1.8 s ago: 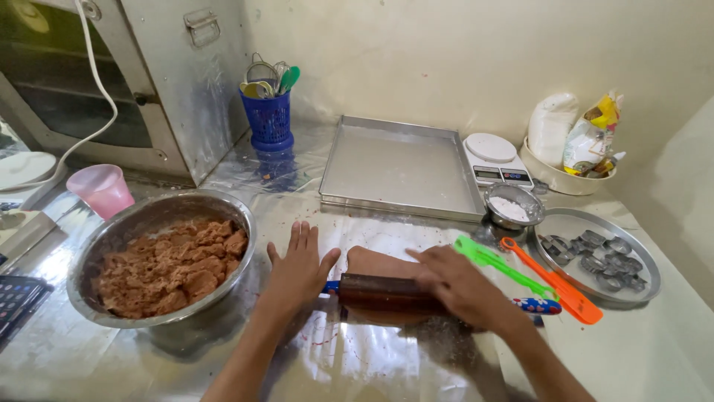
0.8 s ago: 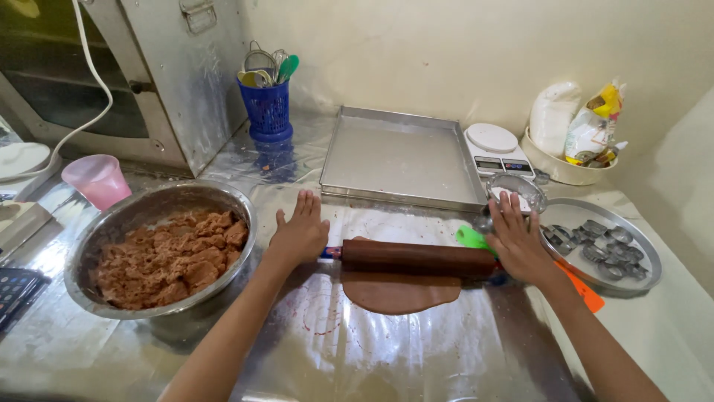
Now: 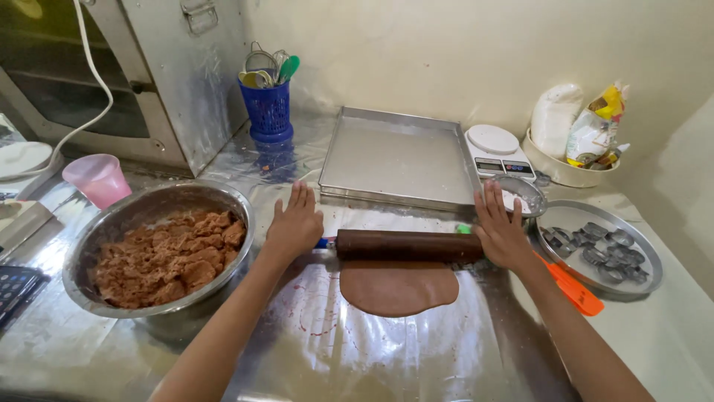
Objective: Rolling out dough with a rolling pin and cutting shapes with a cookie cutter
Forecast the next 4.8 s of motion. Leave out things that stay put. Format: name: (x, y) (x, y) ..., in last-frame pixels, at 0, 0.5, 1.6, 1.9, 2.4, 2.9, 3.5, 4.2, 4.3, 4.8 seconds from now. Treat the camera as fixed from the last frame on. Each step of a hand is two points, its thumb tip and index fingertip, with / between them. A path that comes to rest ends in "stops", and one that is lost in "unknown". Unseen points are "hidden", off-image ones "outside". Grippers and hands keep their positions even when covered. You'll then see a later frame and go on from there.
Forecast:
wooden rolling pin with blue floral handles: (408, 246) (418, 283) (406, 252) (408, 262) (396, 296) (391, 249) (396, 286) (400, 298) (401, 301) (396, 237)
left hand: (317, 214)/(309, 189) (311, 259)/(309, 232) (315, 216)/(311, 200) (327, 246)/(326, 222) (288, 302)/(303, 277) (313, 215)/(305, 192) (307, 260)/(307, 239) (310, 282)/(311, 257) (311, 286)/(313, 262) (319, 192)/(318, 170)
right hand: (476, 225)/(475, 190) (499, 272)/(481, 248) (473, 238)/(469, 208) (477, 249)/(471, 231) (501, 306)/(484, 295) (462, 228)/(461, 195) (478, 273)/(468, 245) (494, 286)/(481, 254) (497, 293)/(485, 260) (476, 214)/(482, 188)

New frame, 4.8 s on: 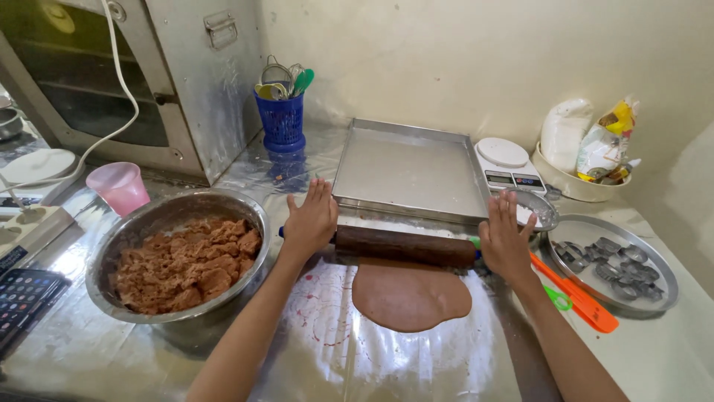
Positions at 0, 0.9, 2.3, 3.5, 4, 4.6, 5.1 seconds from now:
wooden rolling pin with blue floral handles: (405, 247) (401, 230) stops
left hand: (329, 202)/(328, 181) (357, 231)/(357, 208) (352, 229)/(355, 210) stops
right hand: (484, 225)/(490, 199) (391, 293)/(386, 288) (372, 313)/(370, 316) (379, 315)/(376, 314) (377, 315)/(374, 317) (372, 313)/(369, 314) (371, 316)/(364, 315)

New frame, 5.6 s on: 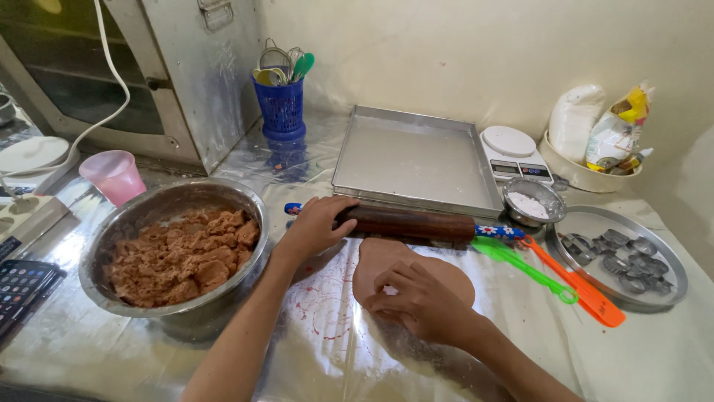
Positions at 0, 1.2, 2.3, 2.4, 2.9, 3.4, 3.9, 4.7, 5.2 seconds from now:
wooden rolling pin with blue floral handles: (405, 223) (404, 224) (405, 222) (406, 223) (408, 226) (417, 264) (417, 268) (416, 272) (418, 275)
left hand: (354, 222)/(357, 203) (353, 222)/(358, 202) (358, 223)/(358, 202) (358, 222)/(358, 202) (353, 239)/(348, 210) (361, 274)/(353, 245) (342, 230)/(330, 205) (337, 236)/(330, 201) (336, 229)/(329, 196)
right hand: (374, 312)/(370, 311) (380, 308)/(376, 309) (458, 233)/(473, 237) (478, 237)/(490, 242) (481, 251)/(476, 224) (497, 272)/(497, 269) (488, 243)/(486, 217) (499, 264)/(492, 226) (504, 260)/(495, 222)

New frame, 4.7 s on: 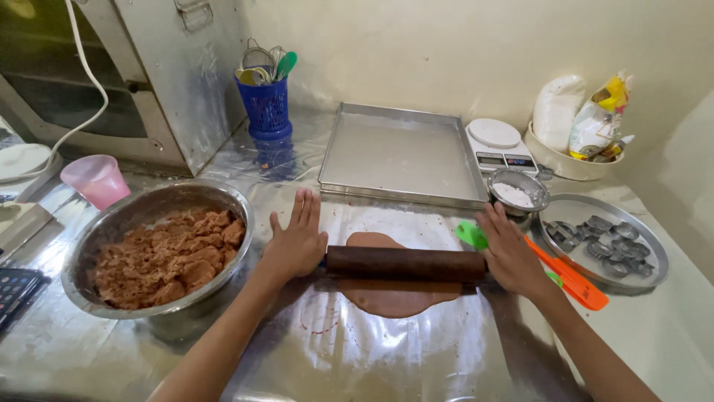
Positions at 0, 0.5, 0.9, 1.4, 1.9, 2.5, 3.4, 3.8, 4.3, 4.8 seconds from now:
wooden rolling pin with blue floral handles: (405, 264) (406, 267) (411, 290) (405, 252) (412, 284) (413, 297) (402, 236) (405, 258) (410, 306) (397, 234)
left hand: (325, 232)/(317, 197) (323, 224)/(316, 193) (318, 263)/(312, 230) (321, 217)/(315, 189) (315, 259)/(315, 227) (314, 279)/(314, 250) (313, 203)/(305, 176) (311, 235)/(311, 205) (312, 286)/(306, 253) (328, 218)/(320, 199)
right hand: (486, 253)/(478, 216) (491, 249)/(481, 212) (503, 275)/(484, 238) (478, 233)/(470, 198) (496, 272)/(482, 232) (504, 279)/(491, 240) (471, 215)/(467, 175) (485, 245)/(470, 200) (514, 295)/(490, 254) (467, 229)/(465, 213)

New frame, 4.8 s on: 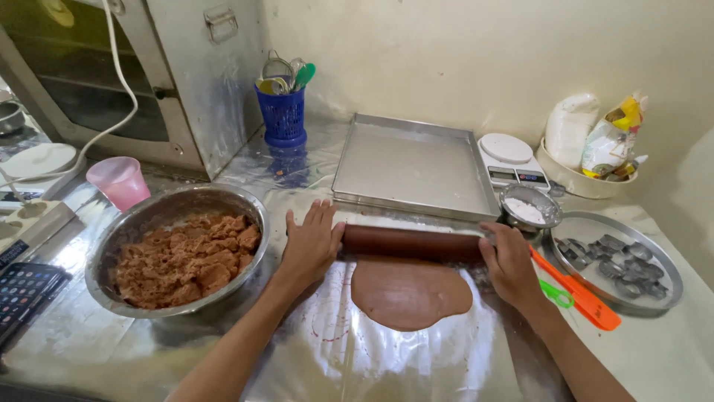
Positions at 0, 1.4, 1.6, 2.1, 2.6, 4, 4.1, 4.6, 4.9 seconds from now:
wooden rolling pin with blue floral handles: (411, 243) (409, 226) stops
left hand: (343, 225)/(335, 206) (395, 296)/(387, 260) (392, 288)/(382, 258) (391, 286)/(384, 264) (394, 279)/(384, 265) (408, 325)/(410, 282) (414, 336)/(415, 283) (468, 334)/(460, 283) (439, 306)/(450, 272)
right hand: (480, 242)/(478, 225) (458, 264)/(470, 224) (458, 264)/(471, 224) (458, 265)/(470, 224) (456, 266)/(470, 224) (460, 265)/(470, 225) (460, 264)/(470, 225) (469, 242)/(466, 218) (465, 230)/(467, 232)

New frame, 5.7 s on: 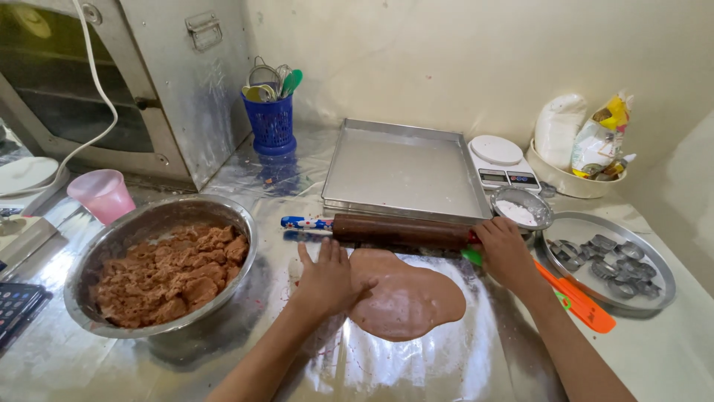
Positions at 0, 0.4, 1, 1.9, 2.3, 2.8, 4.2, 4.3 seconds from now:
wooden rolling pin with blue floral handles: (402, 232) (393, 228) (344, 233) (303, 220) (298, 208) (298, 193) (304, 189) (304, 189)
metal cookie cutter: (566, 254) (566, 254) (566, 254) (566, 254) (566, 254) hidden (453, 245) (455, 247)
left hand: (373, 282)/(344, 251) (402, 300)/(398, 271) (358, 230)/(322, 221) (318, 244)/(300, 199) (312, 237)/(301, 200) (292, 243)/(288, 198) (421, 319)/(418, 272) (423, 321)/(421, 276)
right hand: (480, 248)/(475, 233) (467, 252)/(477, 244) (403, 293)/(405, 280) (422, 270)/(418, 252) (422, 274)/(419, 263) (522, 237)/(523, 238) (460, 239)/(466, 241) (460, 240)/(467, 243)

